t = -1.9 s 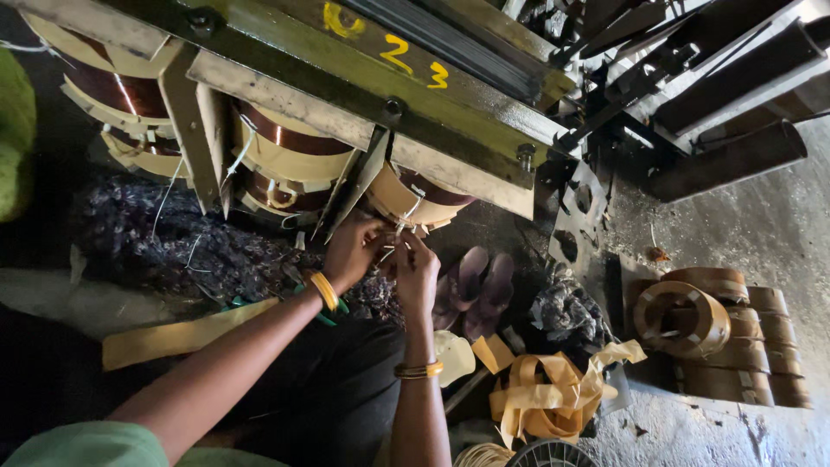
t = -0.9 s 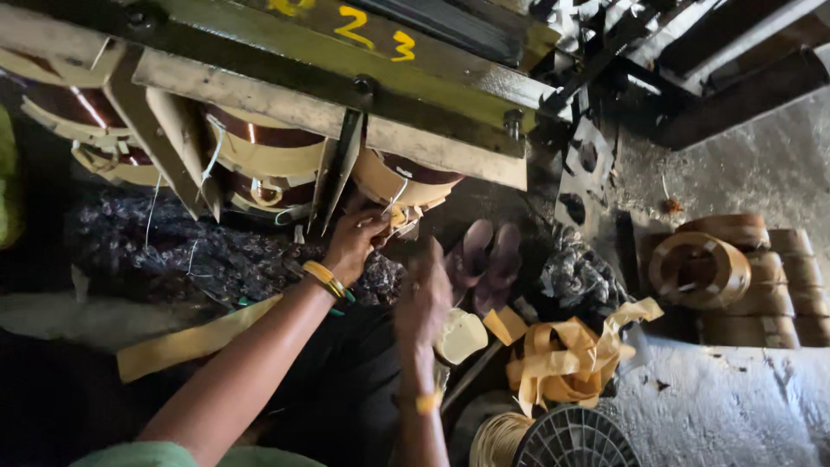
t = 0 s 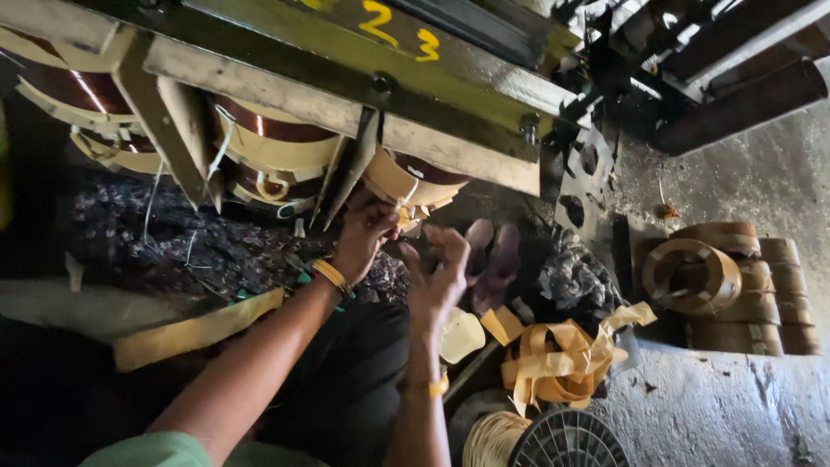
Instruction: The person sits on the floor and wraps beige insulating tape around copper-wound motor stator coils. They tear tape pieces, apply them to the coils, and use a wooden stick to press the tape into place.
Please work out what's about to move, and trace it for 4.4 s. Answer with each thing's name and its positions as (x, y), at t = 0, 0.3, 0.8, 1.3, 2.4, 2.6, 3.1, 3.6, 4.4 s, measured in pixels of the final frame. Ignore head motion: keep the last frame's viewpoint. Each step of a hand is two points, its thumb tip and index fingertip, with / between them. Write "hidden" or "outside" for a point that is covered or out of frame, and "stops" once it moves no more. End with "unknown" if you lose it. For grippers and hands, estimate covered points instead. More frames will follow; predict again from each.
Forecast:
right hand: (408, 247)/(441, 236) (400, 220)/(417, 212) (412, 231)/(418, 215) (398, 262)/(401, 232) (401, 238)/(405, 218) (402, 232)/(400, 218) (417, 231)/(422, 216) (394, 237)/(401, 220) (412, 230)/(401, 223)

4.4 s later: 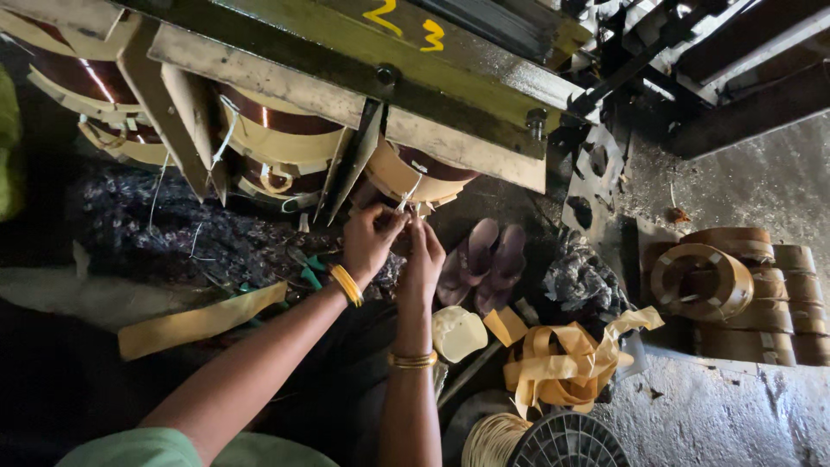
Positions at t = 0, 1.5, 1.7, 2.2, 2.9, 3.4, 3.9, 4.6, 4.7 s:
left hand: (406, 216)/(400, 217) (407, 219)/(410, 223) (407, 219)/(402, 219) (403, 217)/(406, 222) (407, 219)/(412, 221) (411, 227)/(411, 218) (411, 223)/(399, 211) (288, 184)/(289, 188) (302, 184)/(281, 199)
right hand: (422, 225)/(411, 218) (423, 224)/(416, 217) (434, 226)/(437, 216) (424, 222)/(435, 209) (429, 215)/(435, 208) (422, 213)/(441, 209) (423, 214)/(437, 218) (301, 230)/(306, 219) (289, 220)/(293, 207)

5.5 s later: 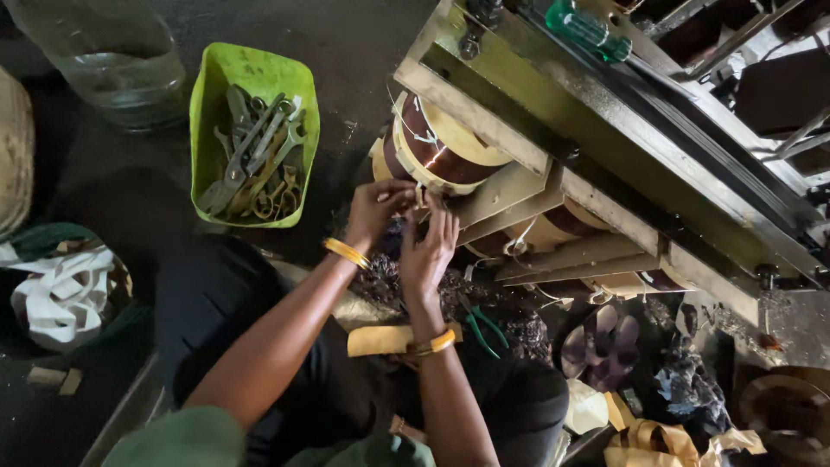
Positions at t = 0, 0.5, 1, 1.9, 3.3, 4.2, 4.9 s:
beige paper tape strip: (396, 340) (396, 340) (396, 340) (396, 340) (396, 340) (405, 368) hidden
left hand: (409, 193)/(413, 188) (411, 194)/(417, 190) (405, 189)/(408, 187) (400, 205)/(404, 210) (421, 212)/(422, 208) (379, 258)/(378, 262) (383, 253)/(388, 246)
right hand: (411, 210)/(426, 193) (402, 216)/(415, 189) (415, 206)/(423, 197) (576, 297)/(585, 287) (584, 258)/(653, 256) (449, 355)/(456, 352) unknown

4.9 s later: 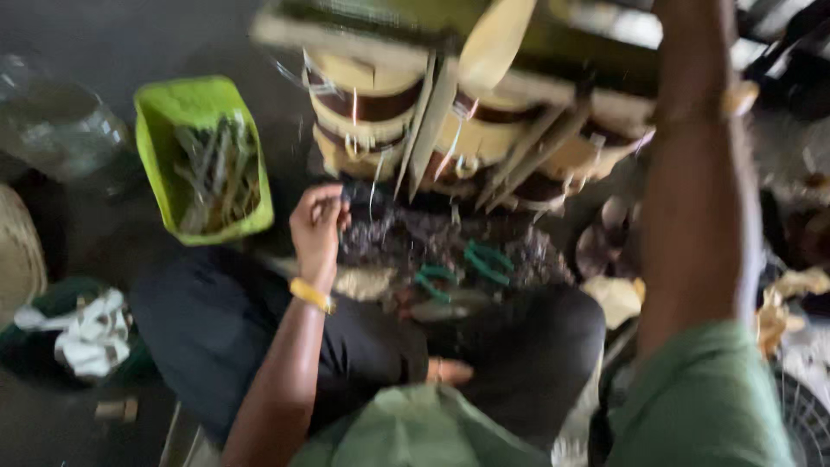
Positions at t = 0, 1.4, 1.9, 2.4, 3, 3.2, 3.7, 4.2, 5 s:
long thin wooden stick: hidden outside (410, 298) (752, 299) (706, 282) (695, 270) (685, 263) (693, 264) (676, 272)
left hand: (335, 205)/(337, 197) outside (550, 311)/(569, 284) (519, 243)/(512, 243) (506, 210)/(506, 214) (515, 220)/(516, 216) (551, 212)/(540, 211) (533, 201)/(520, 201) (537, 222)/(523, 235)

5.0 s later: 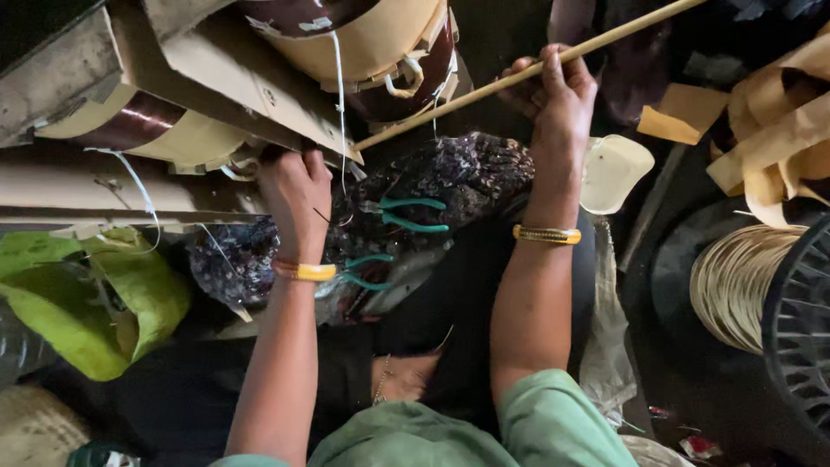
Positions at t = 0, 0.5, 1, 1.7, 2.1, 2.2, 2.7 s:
long thin wooden stick: (577, 51) (585, 35) (540, 16) (534, 21) (515, 45) (527, 68) (467, 120)
left hand: (317, 149)/(321, 174) (321, 206)/(326, 195) (326, 187)/(306, 160) (338, 193)/(320, 166) (312, 179)/(304, 169) (297, 166)/(293, 170) (301, 125)/(308, 130)
right hand: (553, 49)/(542, 53) (557, 39)/(544, 42) (507, 22)/(502, 34) (505, 24)/(499, 37) (496, 47)/(498, 64) (487, 69)/(499, 82) (290, 126)/(304, 117)

